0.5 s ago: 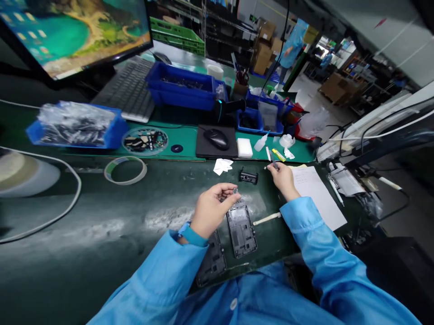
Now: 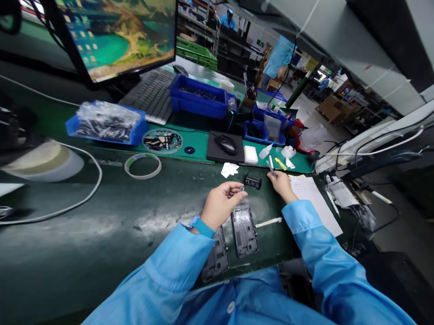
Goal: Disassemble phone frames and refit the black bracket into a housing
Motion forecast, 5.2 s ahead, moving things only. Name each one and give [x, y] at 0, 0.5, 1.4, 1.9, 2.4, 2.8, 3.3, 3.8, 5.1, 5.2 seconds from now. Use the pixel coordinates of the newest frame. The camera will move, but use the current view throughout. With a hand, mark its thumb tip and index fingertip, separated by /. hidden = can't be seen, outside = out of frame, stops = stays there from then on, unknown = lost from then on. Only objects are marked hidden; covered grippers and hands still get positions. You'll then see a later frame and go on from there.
long metal tweezers: [271, 168] [281, 170] [271, 189] [275, 187] [277, 198] [279, 207] [290, 204] [295, 206] [290, 205] [289, 205]
tiny black component: [242, 189] [241, 187] [239, 185] [195, 197] [145, 210] [104, 221] stops
black phone frame: [216, 252] [216, 252] [216, 252] [216, 252] [216, 252] [216, 252] [216, 252] [214, 241] [213, 250] [213, 249]
left hand: [246, 192]/[242, 188] [247, 192]/[242, 187] [242, 182]/[242, 184] [231, 176]/[228, 178] [109, 224]/[102, 222] [133, 255]/[116, 236] [195, 266]/[197, 256] [199, 261]/[191, 278] [195, 269]/[190, 290] [195, 270]/[190, 291]
right hand: [267, 174]/[266, 176] [272, 174]/[272, 176] [270, 192]/[268, 190] [270, 189]/[268, 188] unknown

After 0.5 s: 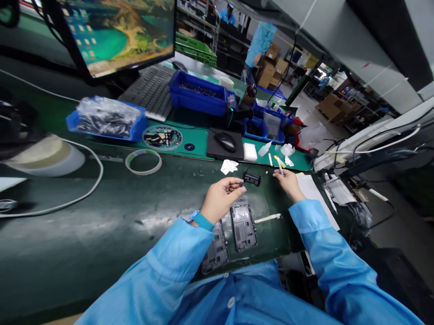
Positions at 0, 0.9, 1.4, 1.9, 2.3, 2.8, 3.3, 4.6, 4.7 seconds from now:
long metal tweezers: [281, 168] [270, 187] [274, 185] [276, 195] [278, 204] [289, 201] [294, 203] [289, 202] [288, 202]
tiny black component: [241, 184] [239, 181] [196, 193] [147, 205] [107, 215] stops
black phone frame: [214, 247] [214, 247] [214, 247] [214, 247] [214, 247] [214, 247] [215, 236] [213, 244] [213, 244]
left hand: [247, 189]/[242, 183] [242, 178]/[242, 181] [231, 172]/[229, 174] [113, 218]/[105, 216] [136, 248]/[119, 230] [196, 260]/[197, 250] [200, 255]/[191, 271] [196, 263]/[191, 282] [196, 263]/[191, 283]
right hand: [272, 172]/[271, 174] [270, 189]/[267, 187] [269, 187]/[267, 186] unknown

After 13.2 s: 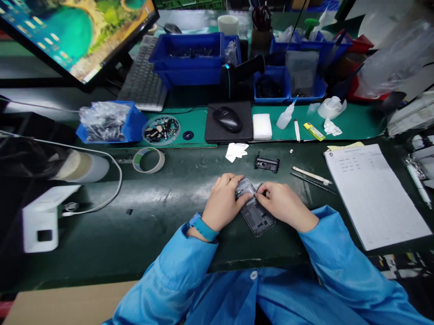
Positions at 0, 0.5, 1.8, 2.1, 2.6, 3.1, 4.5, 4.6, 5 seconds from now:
black phone frame: [254, 209] [253, 207] [257, 217] [256, 217] [261, 210] [261, 209] [257, 200] stops
thin black cable: [257, 190] [254, 187] [260, 190] [258, 188] [261, 181] [260, 186] [256, 185] stops
left hand: [246, 192]/[243, 177] [237, 187]/[242, 179] [246, 201]/[251, 189] [243, 201]/[252, 196] [256, 192]/[257, 192] [253, 191]/[252, 195] [252, 192]/[253, 179] [252, 192]/[253, 179] [251, 190]/[252, 184]
right hand: [259, 194]/[257, 198] [258, 190]/[255, 193] [263, 189]/[261, 189] [261, 187]/[261, 191] [256, 185]/[259, 179] [260, 187]/[258, 179] [262, 187]/[260, 193] [262, 187]/[260, 193] [259, 188]/[255, 194]

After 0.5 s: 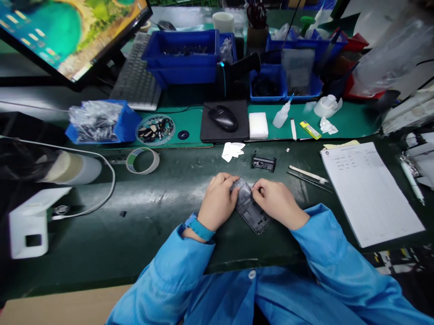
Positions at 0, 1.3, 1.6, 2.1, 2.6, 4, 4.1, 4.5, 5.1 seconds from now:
black phone frame: [250, 207] [255, 216] [254, 217] [258, 209] [259, 208] [254, 200] [254, 200] [252, 202] [255, 206]
thin black cable: [252, 187] [257, 190] [255, 188] [258, 181] [257, 185] [252, 185] stops
left hand: [234, 186]/[239, 178] [243, 201]/[248, 189] [240, 201]/[249, 195] [253, 191]/[254, 191] [249, 190]/[249, 194] [249, 191]/[250, 179] [249, 192]/[250, 179] [248, 190]/[249, 184] [247, 193]/[249, 189]
right hand: [255, 190]/[252, 193] [261, 188]/[258, 188] [258, 186]/[258, 190] [252, 184]/[256, 178] [257, 186]/[255, 179] [258, 186]/[257, 193] [258, 186]/[256, 192] [256, 188]/[252, 194] [254, 192]/[251, 196]

